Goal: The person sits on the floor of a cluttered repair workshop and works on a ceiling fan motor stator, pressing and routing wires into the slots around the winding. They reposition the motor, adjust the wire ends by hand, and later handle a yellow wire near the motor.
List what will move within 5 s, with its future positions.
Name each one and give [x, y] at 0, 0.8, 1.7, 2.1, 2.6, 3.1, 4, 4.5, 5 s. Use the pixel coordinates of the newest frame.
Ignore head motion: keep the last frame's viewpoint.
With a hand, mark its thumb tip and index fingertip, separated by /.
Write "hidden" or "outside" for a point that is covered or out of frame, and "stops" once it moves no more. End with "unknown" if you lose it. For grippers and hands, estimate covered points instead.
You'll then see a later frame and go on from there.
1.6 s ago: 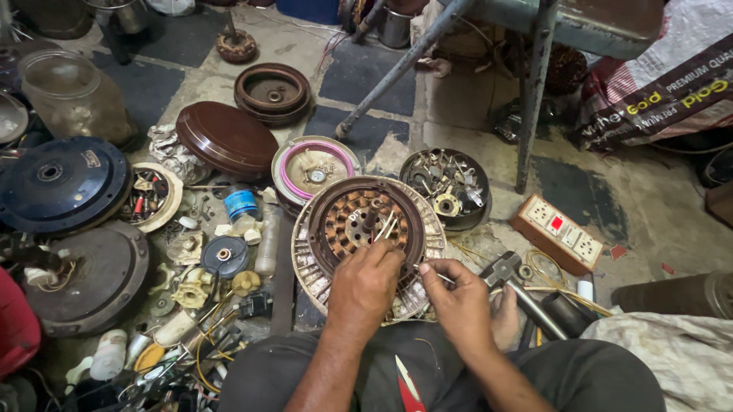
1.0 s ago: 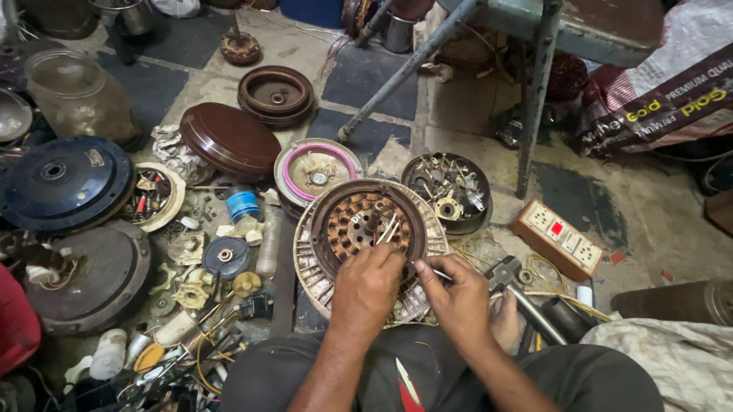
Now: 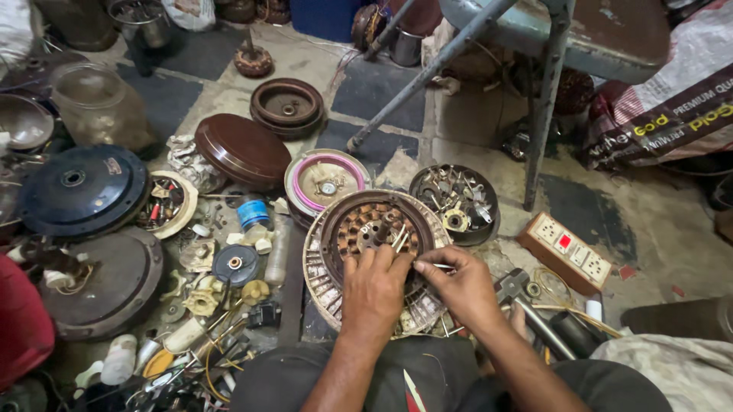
thin white insulation sleeve: [435, 265] [430, 256] [426, 252] [423, 255] [418, 256] [428, 275] [421, 249] hidden hidden
left hand: [401, 270]/[408, 252] [395, 259]/[395, 252] [392, 255]/[394, 245] [389, 258]/[389, 251] [389, 257]/[391, 248] [407, 281]/[418, 265] [409, 260]/[407, 246] [411, 264]/[410, 249] [408, 272]/[412, 254]
right hand: [419, 266]/[422, 262] [412, 257]/[415, 252] [412, 254]/[413, 249] [411, 257]/[412, 249] [439, 265]/[439, 258] [427, 279]/[431, 280] [424, 251]/[428, 244] [426, 260]/[427, 249] [428, 253]/[426, 254]

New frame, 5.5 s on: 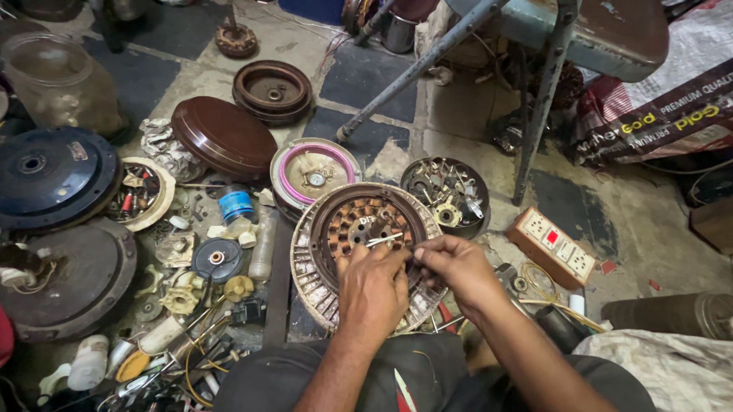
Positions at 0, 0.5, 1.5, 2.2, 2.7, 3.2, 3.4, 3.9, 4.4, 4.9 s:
right hand: [422, 252]/[420, 251] [424, 267]/[420, 248] [425, 252]/[423, 252] [428, 261]/[428, 252] [429, 257]/[431, 250] [425, 263]/[424, 259] [424, 266]/[428, 256] [424, 268]/[426, 255] [425, 266]/[430, 258] [419, 268]/[422, 256]

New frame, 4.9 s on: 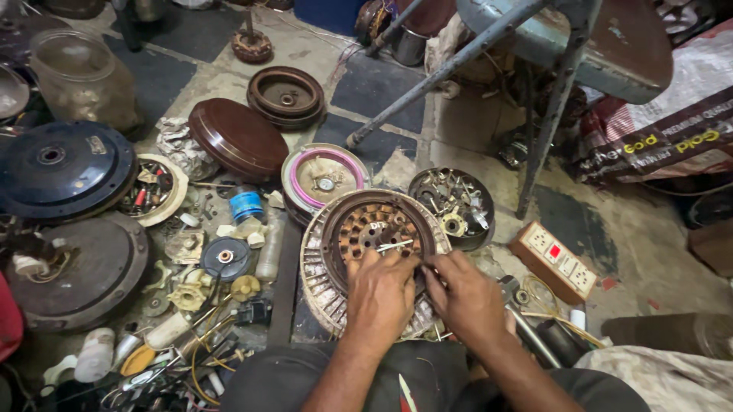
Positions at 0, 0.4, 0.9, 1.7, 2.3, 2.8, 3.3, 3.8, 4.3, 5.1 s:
left hand: [410, 280]/[418, 259] [410, 278]/[413, 256] [404, 271]/[413, 249] [387, 269]/[387, 251] [381, 269]/[384, 248] [384, 271]/[387, 248] [383, 263]/[368, 229] [381, 267]/[368, 230] [381, 263]/[371, 235] [380, 264]/[364, 246]
right hand: [427, 274]/[430, 263] [420, 266]/[426, 262] [418, 265]/[417, 252] [416, 263]/[416, 253] [404, 276]/[405, 260] [403, 275]/[402, 262] [403, 234]/[408, 211] [402, 219]/[408, 216] [418, 207]/[410, 211] [421, 228]/[413, 222]

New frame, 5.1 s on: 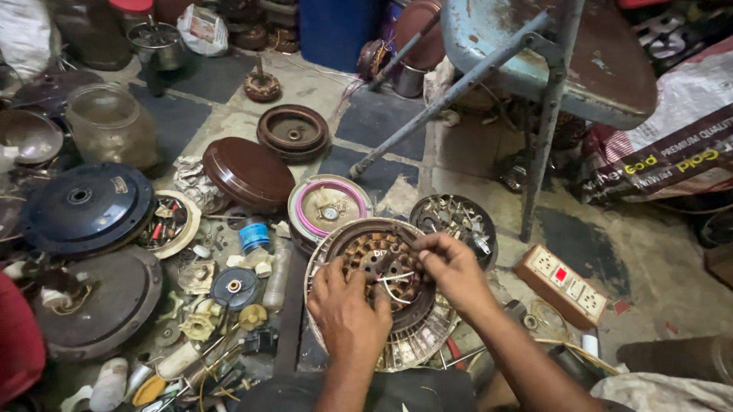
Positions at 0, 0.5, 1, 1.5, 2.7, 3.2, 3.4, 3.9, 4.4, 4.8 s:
left hand: [381, 292]/[365, 274] [377, 292]/[368, 281] [373, 284]/[368, 279] [383, 290]/[375, 287] [379, 288]/[374, 283] [381, 291]/[377, 283] [381, 289]/[374, 285] [395, 313]/[397, 293] [391, 304]/[397, 287] [382, 293]/[378, 276]
right hand: [420, 255]/[413, 249] [402, 288]/[405, 283] [406, 272]/[406, 271] [406, 268]/[403, 272] [403, 251]/[398, 243] [400, 241]/[398, 240] [402, 236]/[400, 236] [438, 283]/[438, 273] [413, 300]/[412, 287] [412, 292]/[414, 285]

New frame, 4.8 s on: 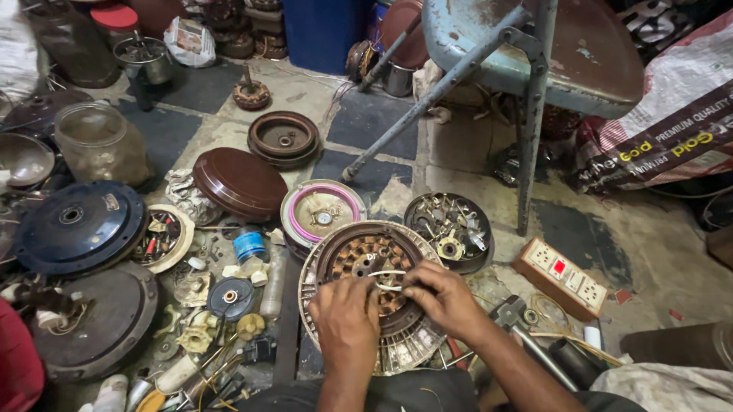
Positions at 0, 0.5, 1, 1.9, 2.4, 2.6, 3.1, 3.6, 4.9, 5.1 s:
left hand: [376, 296]/[371, 280] [371, 294]/[372, 277] [375, 286]/[369, 277] [373, 283]/[365, 276] [393, 313]/[395, 301] [387, 316]/[394, 297] [381, 308]/[380, 290] [370, 293]/[368, 276] [386, 310]/[385, 296] [387, 308]/[386, 292]
right hand: [406, 294]/[408, 287] [389, 299]/[384, 281] [391, 292]/[392, 281] [398, 297]/[395, 282] [449, 291]/[436, 281] [443, 297]/[432, 287] [400, 305]/[396, 290] [385, 300]/[381, 283] [406, 298]/[404, 287] [404, 296]/[406, 290]

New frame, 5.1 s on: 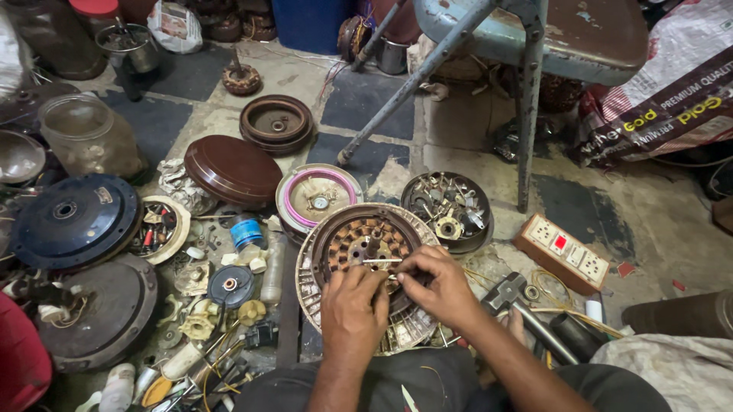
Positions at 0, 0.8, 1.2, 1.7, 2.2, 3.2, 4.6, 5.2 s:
left hand: [384, 290]/[383, 274] [385, 284]/[389, 270] [387, 286]/[390, 272] [383, 289]/[383, 268] [364, 285]/[372, 256] [358, 284]/[359, 270] [377, 266]/[345, 251] [358, 288]/[348, 268]
right hand: [402, 277]/[403, 271] [401, 278]/[402, 272] [402, 278]/[404, 272] [412, 275]/[408, 267] [409, 280]/[400, 256] [397, 281]/[393, 254] [378, 235]/[380, 224] [389, 227]/[384, 222]

